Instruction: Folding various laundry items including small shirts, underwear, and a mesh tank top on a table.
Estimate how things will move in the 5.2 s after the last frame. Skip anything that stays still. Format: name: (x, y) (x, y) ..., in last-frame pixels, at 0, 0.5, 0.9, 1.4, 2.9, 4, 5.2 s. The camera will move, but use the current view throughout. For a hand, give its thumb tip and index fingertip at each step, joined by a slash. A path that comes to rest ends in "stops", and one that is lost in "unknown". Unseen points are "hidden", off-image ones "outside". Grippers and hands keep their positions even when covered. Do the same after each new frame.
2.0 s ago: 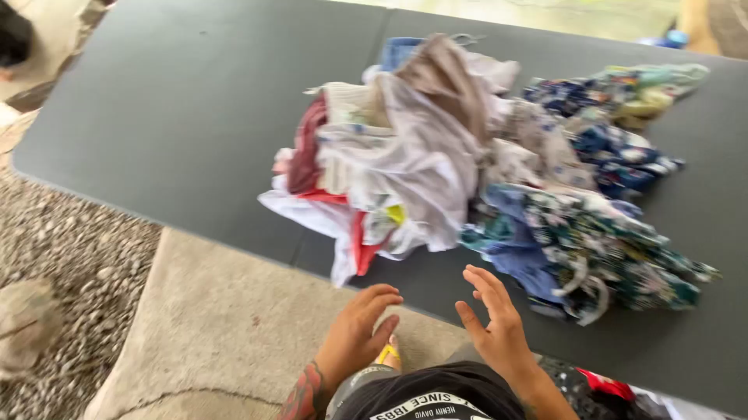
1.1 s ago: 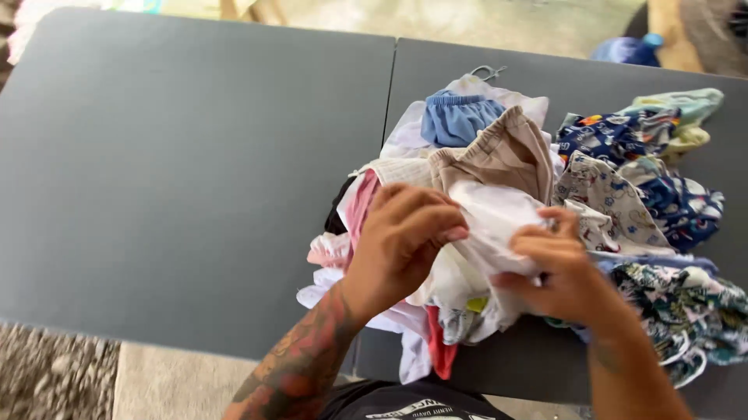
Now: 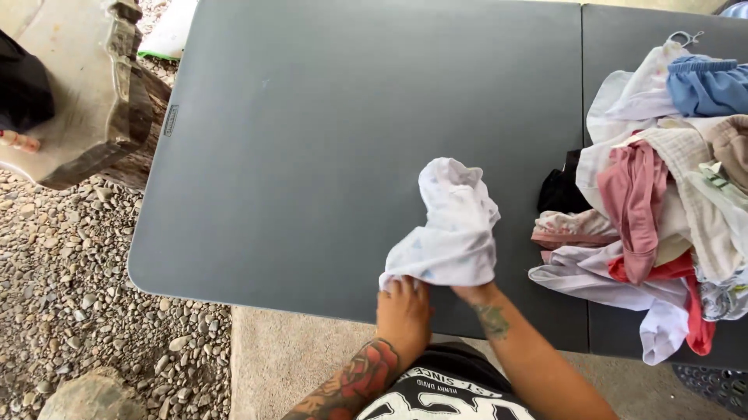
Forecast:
small white sleeveless shirt with blue triangle print: (450, 233) (462, 231) (485, 300) (510, 281) (453, 157) (378, 169) (474, 153)
left hand: (432, 309)/(424, 281) (453, 208)/(437, 191) (470, 258)/(425, 196) (402, 253)/(385, 225) (364, 124)/(364, 101) (299, 233)/(306, 210) (342, 79)/(352, 67)
right hand: (492, 239)/(517, 225) (497, 290)/(511, 282) (487, 289)/(495, 282) (455, 288)/(456, 280) (563, 134)/(575, 116) (392, 224)/(390, 205) (677, 121)/(677, 107)

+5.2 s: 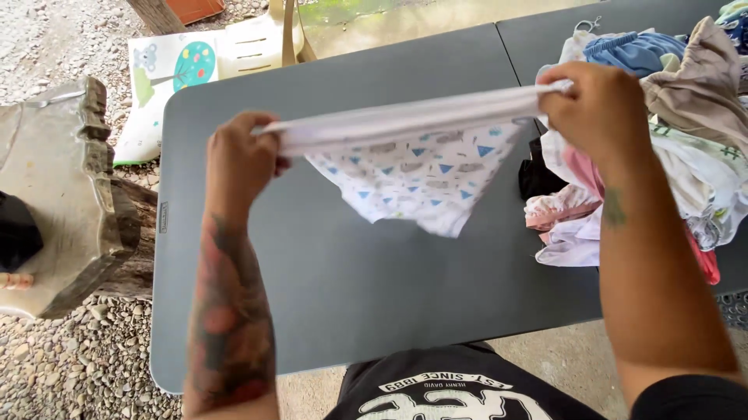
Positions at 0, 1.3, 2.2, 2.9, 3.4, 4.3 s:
small white sleeveless shirt with blue triangle print: (409, 161) (451, 132) (405, 198) (407, 217) (410, 239) (410, 236)
left hand: (272, 133)/(278, 122) (319, 144)/(329, 131) (408, 298)/(418, 278) (371, 306)/(380, 295) (341, 311)/(346, 304) (349, 289)/(345, 281)
right hand: (553, 89)/(548, 79) (577, 201)/(585, 164) (446, 258)/(444, 247) (503, 217)/(506, 213) (521, 278)/(507, 266) (497, 240)/(504, 224)

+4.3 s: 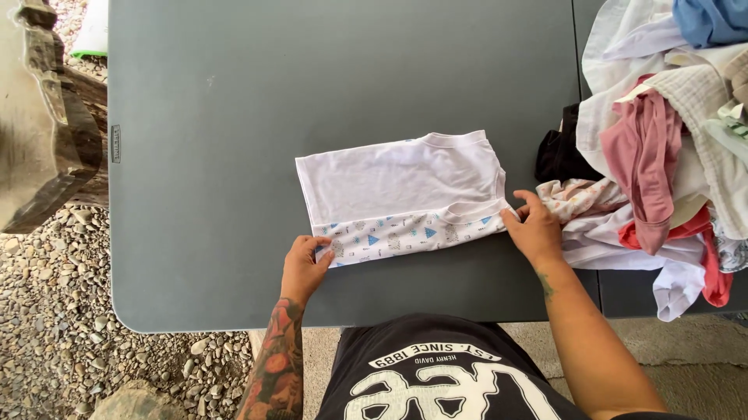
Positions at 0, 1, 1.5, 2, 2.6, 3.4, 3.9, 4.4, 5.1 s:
small white sleeveless shirt with blue triangle print: (406, 198) (402, 209) (399, 211) (400, 207) (407, 206) (405, 206) (447, 203) (442, 209) (93, 221)
left hand: (332, 252)/(329, 243) (311, 227)/(310, 224) (317, 239)/(311, 234) (321, 221)/(308, 228) (353, 220)/(337, 204) (336, 203)/(315, 194) (432, 204)/(422, 185) (418, 213)/(390, 185) (160, 234)/(140, 205)
right hand: (504, 212)/(516, 193) (494, 184)/(496, 184) (493, 209)/(487, 204) (439, 218)/(439, 198) (446, 206)/(445, 192) (442, 212)/(448, 187) (471, 189)/(481, 166) (456, 220)/(462, 188) (380, 246)/(384, 203)

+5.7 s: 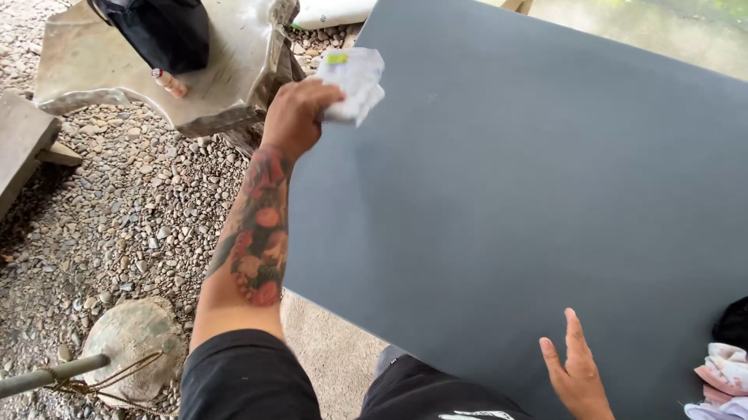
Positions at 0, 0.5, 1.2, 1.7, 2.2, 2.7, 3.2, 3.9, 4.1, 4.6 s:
small white sleeveless shirt with blue triangle print: (351, 84) (344, 186) (361, 190) stops
pink underwear: hidden hidden outside outside outside (652, 342) (574, 320) (571, 334) (583, 372) (619, 291)
left hand: (325, 116)/(340, 101) (355, 208)/(351, 177) (551, 291)/(562, 282) outside/(744, 395) (747, 411)/outside (684, 352)/(702, 319) (610, 258)/(613, 233) (550, 330)/(565, 302) (568, 346)/(569, 354) (521, 279)/(521, 255)
right hand: (544, 342)/(571, 312) (540, 346)/(576, 318) outside outside outside (655, 343)/(656, 325) (614, 352)/(623, 334) (590, 371)/(582, 361) (604, 365)/(605, 347) (739, 369)/(711, 345)

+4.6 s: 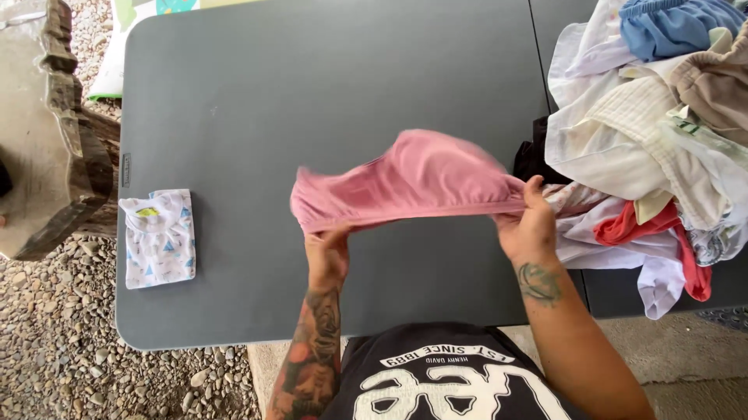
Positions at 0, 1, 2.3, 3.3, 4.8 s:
pink underwear: (409, 187) (406, 245) (376, 202) (403, 224) (398, 186)
left hand: (338, 225)/(336, 204) (304, 229)/(314, 227) (279, 190)/(270, 188) (334, 291)/(329, 287) (406, 218)/(399, 175)
right hand: (532, 188)/(507, 182) (488, 277)/(494, 262) (510, 181)/(514, 174) (486, 289)/(481, 271) (407, 208)/(407, 175)

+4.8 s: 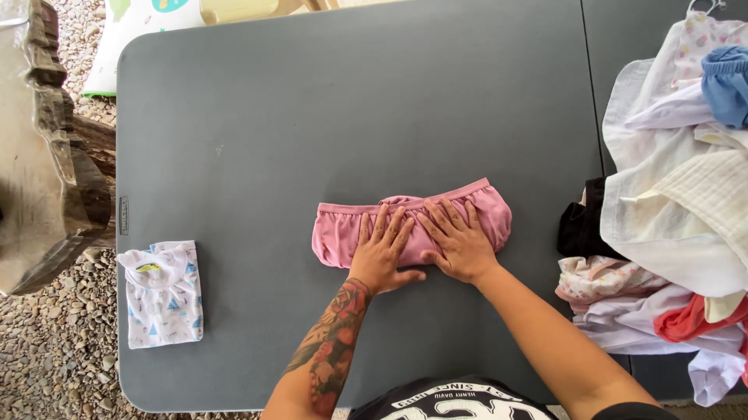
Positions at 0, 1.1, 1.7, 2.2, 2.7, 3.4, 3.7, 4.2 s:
pink underwear: (411, 229) (451, 306) (423, 346) (408, 328) (254, 403) (157, 410) (155, 409) (195, 393)
left hand: (420, 268)/(412, 218) (417, 286)/(425, 262) (411, 317)/(410, 290) (401, 311)/(378, 275) (274, 363)/(274, 346) (222, 336)/(188, 318) (215, 335)/(176, 313) (424, 311)/(419, 293)
right hand: (421, 253)/(421, 215) (474, 277)/(446, 262) (442, 313)/(432, 295) (434, 305)/(447, 283) (435, 302)/(432, 286) (454, 291)/(449, 280) (450, 301)/(445, 289) (507, 299)/(502, 290)

